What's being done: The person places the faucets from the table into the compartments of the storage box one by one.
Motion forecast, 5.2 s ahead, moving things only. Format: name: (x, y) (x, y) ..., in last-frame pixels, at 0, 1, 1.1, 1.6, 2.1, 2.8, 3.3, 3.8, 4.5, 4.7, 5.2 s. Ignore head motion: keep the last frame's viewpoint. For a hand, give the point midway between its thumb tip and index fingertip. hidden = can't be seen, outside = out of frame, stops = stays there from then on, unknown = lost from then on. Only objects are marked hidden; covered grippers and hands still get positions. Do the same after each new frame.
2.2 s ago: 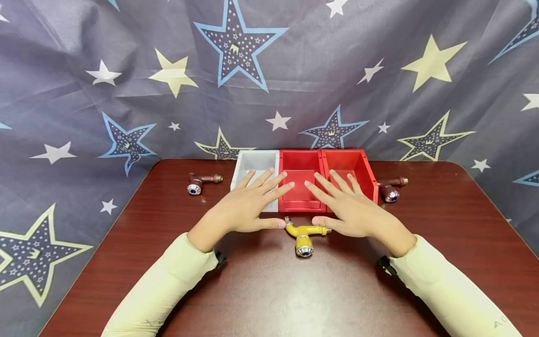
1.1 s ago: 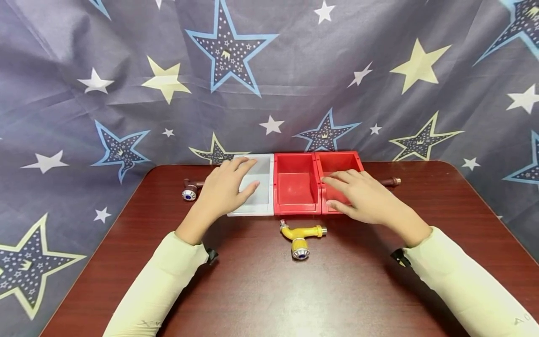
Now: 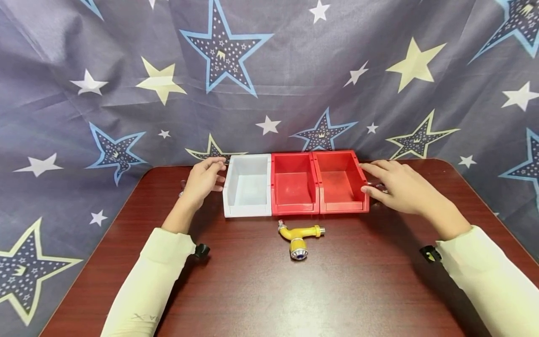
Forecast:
left hand: (217, 161) (223, 174) stops
right hand: (353, 178) (371, 186) (371, 187) (369, 190) (366, 193) (374, 196) stops

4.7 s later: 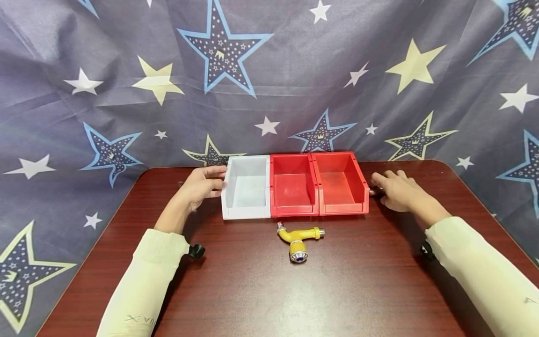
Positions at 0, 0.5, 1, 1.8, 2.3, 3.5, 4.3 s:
brown faucet: (378, 192) (379, 192) (385, 184) (376, 162) (355, 167) (336, 178) (332, 187)
right hand: (370, 192) (371, 194) (378, 187) (370, 166) (351, 170) (332, 179) (327, 185)

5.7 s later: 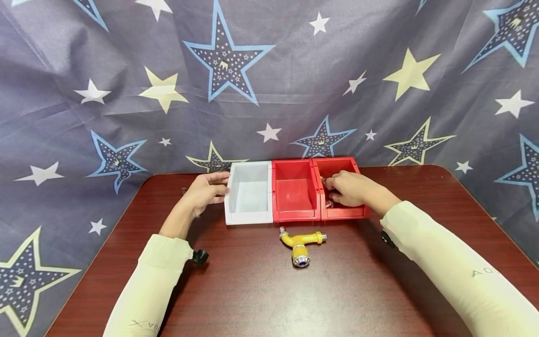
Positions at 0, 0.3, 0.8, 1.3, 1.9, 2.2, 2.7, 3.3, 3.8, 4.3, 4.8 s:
right hand: (324, 194) (323, 194) (325, 191) (325, 189) (317, 193) (313, 199) (307, 217) (296, 232) (286, 247) (288, 254) (289, 253)

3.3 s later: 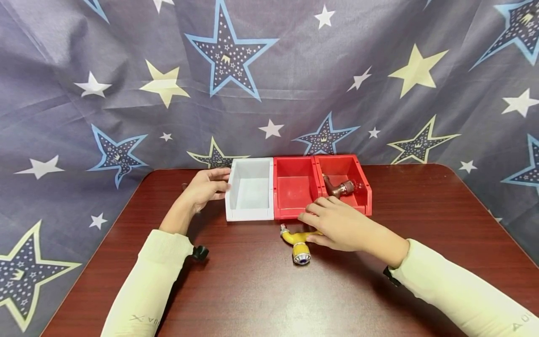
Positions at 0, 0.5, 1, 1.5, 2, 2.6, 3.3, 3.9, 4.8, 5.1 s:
right hand: (297, 230) (287, 244) (288, 251) (289, 251) (287, 252) (291, 255) (293, 251) (291, 253) stops

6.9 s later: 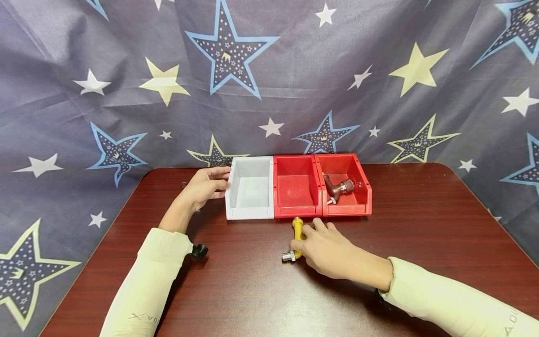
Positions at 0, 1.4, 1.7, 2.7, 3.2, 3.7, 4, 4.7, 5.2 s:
yellow faucet: (298, 240) (296, 197) (293, 187) (287, 184) (288, 187) (288, 189) (288, 189) (289, 190) (293, 190)
right hand: (293, 252) (289, 214) (286, 203) (283, 195) (282, 197) (282, 200) (283, 200) (284, 197) (284, 191)

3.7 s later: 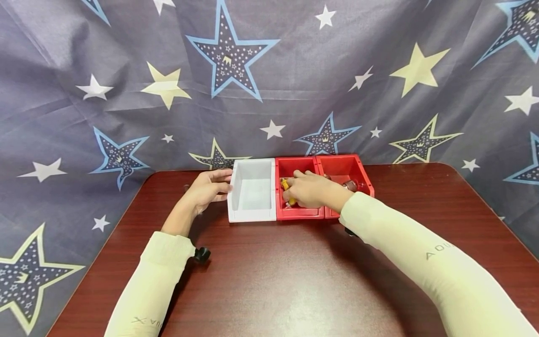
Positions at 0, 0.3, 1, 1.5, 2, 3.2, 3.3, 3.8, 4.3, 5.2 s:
right hand: (284, 202) (285, 202) (286, 199) (286, 193) (291, 188) (324, 171) (326, 171) (345, 163) (356, 163) (356, 172)

